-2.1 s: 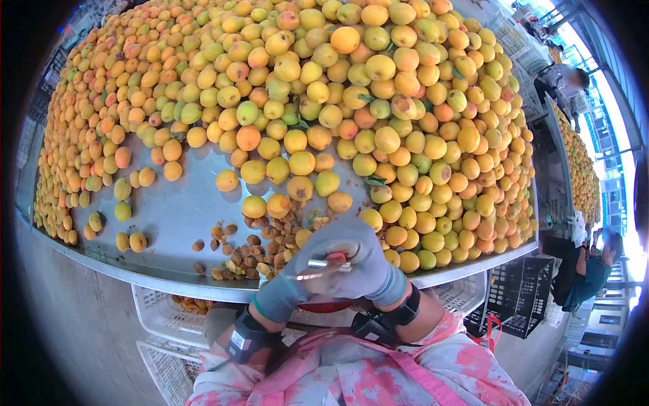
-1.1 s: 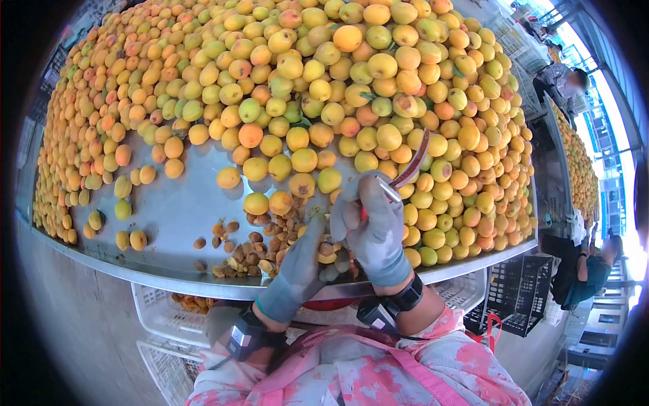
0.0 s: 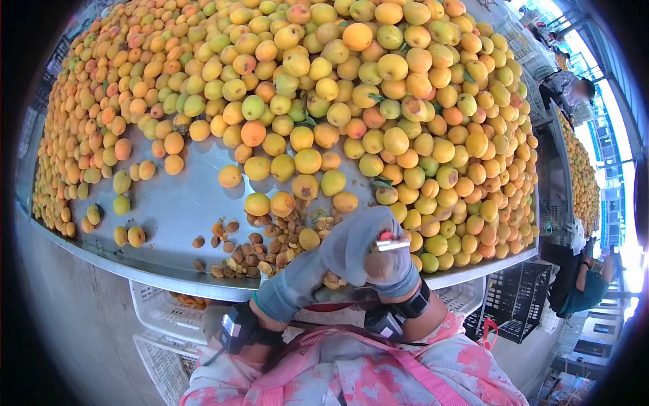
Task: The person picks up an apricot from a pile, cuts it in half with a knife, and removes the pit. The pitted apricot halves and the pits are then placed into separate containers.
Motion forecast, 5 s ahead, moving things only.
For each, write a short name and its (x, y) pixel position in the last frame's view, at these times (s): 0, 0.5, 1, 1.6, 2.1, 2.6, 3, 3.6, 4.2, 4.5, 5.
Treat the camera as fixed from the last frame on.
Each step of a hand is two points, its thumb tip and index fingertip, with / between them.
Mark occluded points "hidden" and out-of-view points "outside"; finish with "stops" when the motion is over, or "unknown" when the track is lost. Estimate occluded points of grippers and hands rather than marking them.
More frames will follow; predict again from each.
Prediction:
curved knife with red handle: (391, 243) (451, 213) (431, 225) (388, 226) (419, 203) (419, 234) (376, 254) (388, 205) (401, 182) (382, 229) (415, 191)
yellow-green apricot half: (334, 279) (350, 245) (343, 255) (340, 250) (337, 244) (333, 246) (326, 243) (329, 243) (337, 252) (336, 257) (351, 259)
left hand: (344, 289)/(348, 257) (351, 255)/(358, 232) (330, 247)/(345, 237) (330, 243)/(347, 244) (344, 246)/(345, 216) (352, 254)/(349, 232) (350, 255)/(347, 231) (352, 251)/(349, 241) (359, 258)/(358, 242) (360, 264)/(357, 246) (354, 259)/(361, 249)
right hand: (360, 264)/(348, 231) (444, 193)/(415, 224) (414, 210)/(392, 230) (361, 213)/(350, 234) (412, 182)/(386, 211) (384, 213)/(374, 223) (326, 248)/(331, 230) (348, 220)/(348, 204) (400, 165)/(382, 204) (364, 230)/(351, 216) (401, 196)/(390, 228)

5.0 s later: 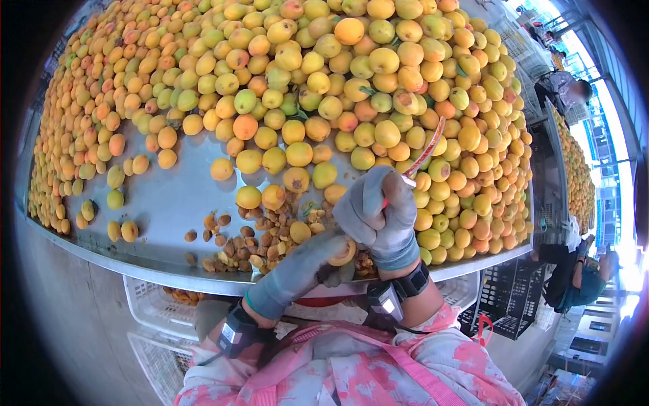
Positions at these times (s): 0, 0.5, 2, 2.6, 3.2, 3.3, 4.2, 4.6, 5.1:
curved knife with red handle: (405, 181) (336, 262) (344, 216) (360, 244) (454, 295) (468, 300) (382, 212) (353, 229) (360, 222)
yellow-green apricot half: (342, 252) hidden (274, 215) (327, 249) (438, 301) (453, 303) hidden hidden hidden
yellow apricot: hidden (367, 213) (367, 213) (367, 213) (367, 213) (367, 213) (362, 210) (316, 223) (314, 213)
left hand: (345, 252)/(353, 242) (333, 266)/(338, 239) (254, 207)/(286, 188) (334, 258)/(312, 204) (286, 242)/(268, 205) (283, 235)/(266, 202) (293, 216)/(295, 194) (300, 230)/(320, 203) (294, 213)/(317, 192)
right hand: (390, 185)/(379, 218) (307, 290)/(303, 263) (323, 232)/(315, 210) (342, 256)/(335, 238) (442, 308)/(442, 289) (460, 306)/(464, 290) (365, 224)/(374, 192) (329, 243)/(332, 211) (365, 233)/(348, 207)

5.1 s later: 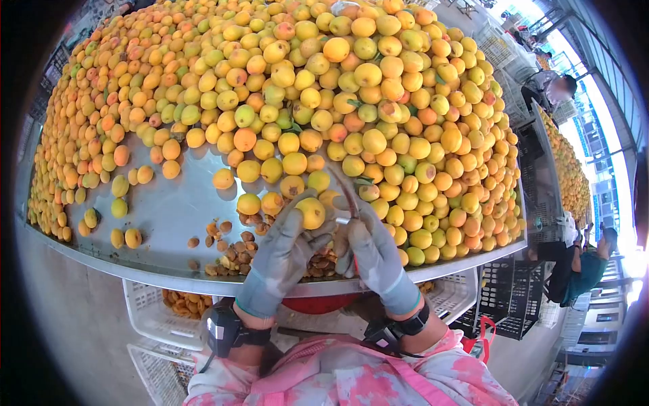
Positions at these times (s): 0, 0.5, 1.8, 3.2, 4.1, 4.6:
curved knife with red handle: (351, 215) (342, 217) (350, 221) (336, 233) stops
left hand: (292, 210)/(312, 193) (308, 220)/(320, 199) (299, 220)/(308, 196) (317, 230)/(320, 211) (320, 231)/(317, 212) (324, 232)/(318, 203)
right hand: (355, 223)/(340, 204) (340, 222)/(335, 199) (346, 226)/(339, 203) (328, 246)/(335, 201) stops

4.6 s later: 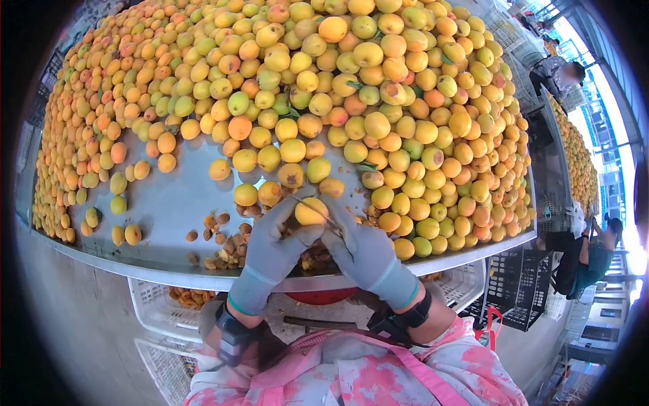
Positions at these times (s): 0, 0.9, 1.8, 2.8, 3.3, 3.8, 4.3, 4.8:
curved knife with red handle: (336, 227) (331, 227) (320, 235) (334, 236) (383, 214) (477, 294) (489, 227) (406, 209)
yellow apricot: (311, 212) (310, 210) (303, 222) (314, 227) (301, 228) (331, 238) (333, 235) (326, 230)
left hand: (322, 225)/(316, 193) (314, 218)/(317, 201) (320, 227)/(314, 198) (321, 232)/(318, 202) (296, 220)/(316, 201) (340, 247)/(339, 209) (351, 240)/(340, 216) (351, 234)/(330, 214)
right hand: (326, 240)/(333, 193) (319, 238)/(334, 190) (321, 256)/(326, 203) (329, 243)/(331, 209) (379, 221)/(367, 203) (468, 295)/(472, 276) (481, 200)/(455, 200) (359, 196)/(375, 184)

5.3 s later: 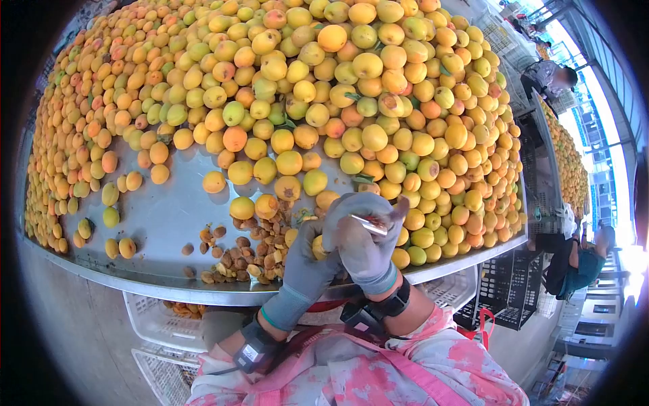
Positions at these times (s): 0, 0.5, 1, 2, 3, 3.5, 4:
curved knife with red handle: (371, 224) (356, 203) (373, 211) (332, 284) (334, 240) (406, 191) (325, 215)
yellow apricot: (320, 247) (324, 255) (338, 266) hidden hidden (324, 239) (294, 231)
left hand: (348, 248)/(333, 232) (353, 257)/(345, 234) (364, 280)/(362, 250) (353, 288)/(359, 254) (335, 242)/(344, 233) (321, 240)/(316, 215) (298, 236)/(297, 211)
right hand: (345, 226)/(349, 203) (336, 215)/(328, 203) (364, 223)/(353, 233) (314, 311)/(313, 295) (309, 261)/(312, 237) (388, 187)/(382, 187) (303, 227)/(309, 211)

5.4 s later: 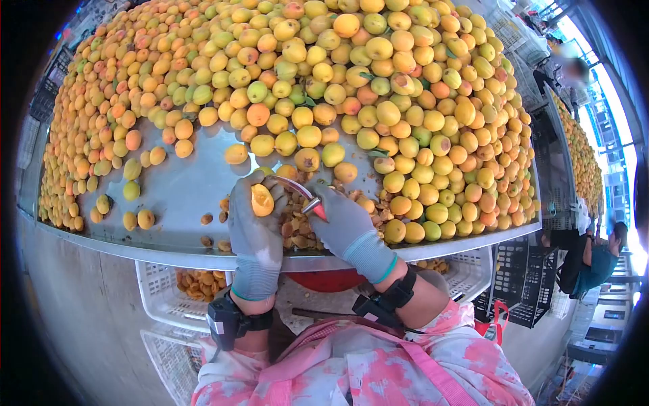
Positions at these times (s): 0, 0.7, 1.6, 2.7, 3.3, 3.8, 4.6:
curved knife with red handle: (313, 204) (337, 182) (377, 202) (348, 193) (343, 198) (346, 199) (340, 205)
yellow apricot: (262, 200) (182, 252) hidden hidden hidden hidden hidden
small orange-yellow apricot: hidden hidden (343, 226) (325, 176) (324, 182) (329, 183) (324, 195)
left hand: (247, 182)/(260, 174) (164, 243)/(171, 230) (282, 234)/(278, 205) (319, 179)/(331, 164) (314, 185)/(328, 169) (324, 185)/(334, 169) (327, 200)/(324, 183)
right hand: (314, 217)/(316, 189) (324, 201)/(334, 170) (365, 217)/(345, 202) (344, 207)/(353, 160) (336, 211)/(345, 164) (339, 208)/(351, 160) (340, 221)/(337, 173)

